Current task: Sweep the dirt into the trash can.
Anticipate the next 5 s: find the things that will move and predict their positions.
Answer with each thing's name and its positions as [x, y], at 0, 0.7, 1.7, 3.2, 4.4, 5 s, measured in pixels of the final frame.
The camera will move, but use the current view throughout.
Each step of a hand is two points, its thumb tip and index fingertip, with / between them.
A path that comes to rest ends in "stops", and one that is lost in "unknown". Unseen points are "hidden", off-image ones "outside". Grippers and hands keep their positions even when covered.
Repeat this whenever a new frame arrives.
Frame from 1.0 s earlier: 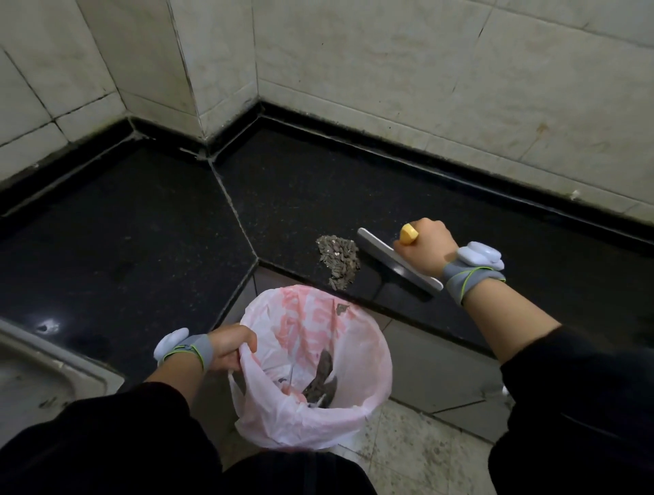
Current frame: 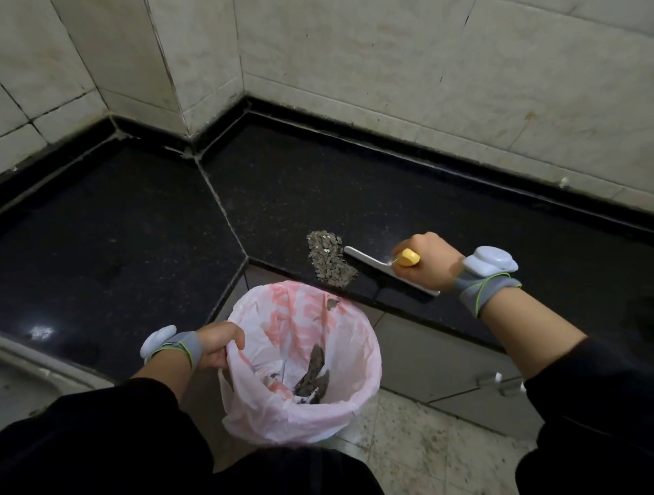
trash can with pink bag: [300, 362] [298, 361] [289, 357] [286, 356] [293, 375] [305, 371]
white squeegee with yellow handle: [395, 265] [383, 243] [376, 262] [331, 256] [370, 270] [398, 278]
pile of gray dirt: [330, 258] [330, 258] [318, 257] [304, 285] [307, 368] [307, 374]
left hand: [237, 349]/[247, 345] [232, 350]/[239, 348] [221, 345]/[230, 339] [219, 341]/[227, 334] [226, 388]/[235, 368] [243, 388]/[243, 368]
right hand: [397, 265]/[399, 264] [380, 234]/[391, 242] [380, 259]/[381, 260] [341, 253]/[332, 251] [378, 251]/[383, 259] [408, 261]/[407, 268]

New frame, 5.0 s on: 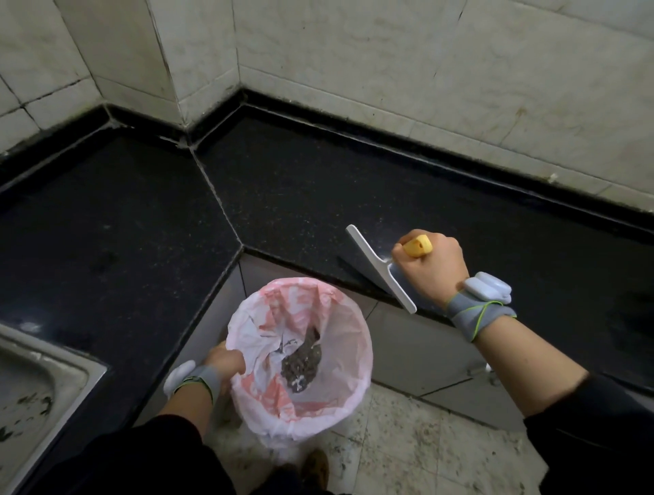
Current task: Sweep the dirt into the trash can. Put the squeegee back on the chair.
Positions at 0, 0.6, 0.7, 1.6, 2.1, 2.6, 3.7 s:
trash can with pink bag: [299, 359] [382, 391] [415, 409] outside outside outside outside
white squeegee with yellow handle: [391, 261] [514, 350] [562, 391] outside outside outside outside
pile of gray dirt: [301, 362] [374, 393] [408, 411] outside outside outside outside
left hand: [237, 374]/[238, 355] [335, 360]/[343, 355] [368, 372]/[377, 368] outside outside outside outside
right hand: [401, 244]/[400, 251] [528, 345]/[523, 344] [572, 388]/[568, 389] outside outside outside outside

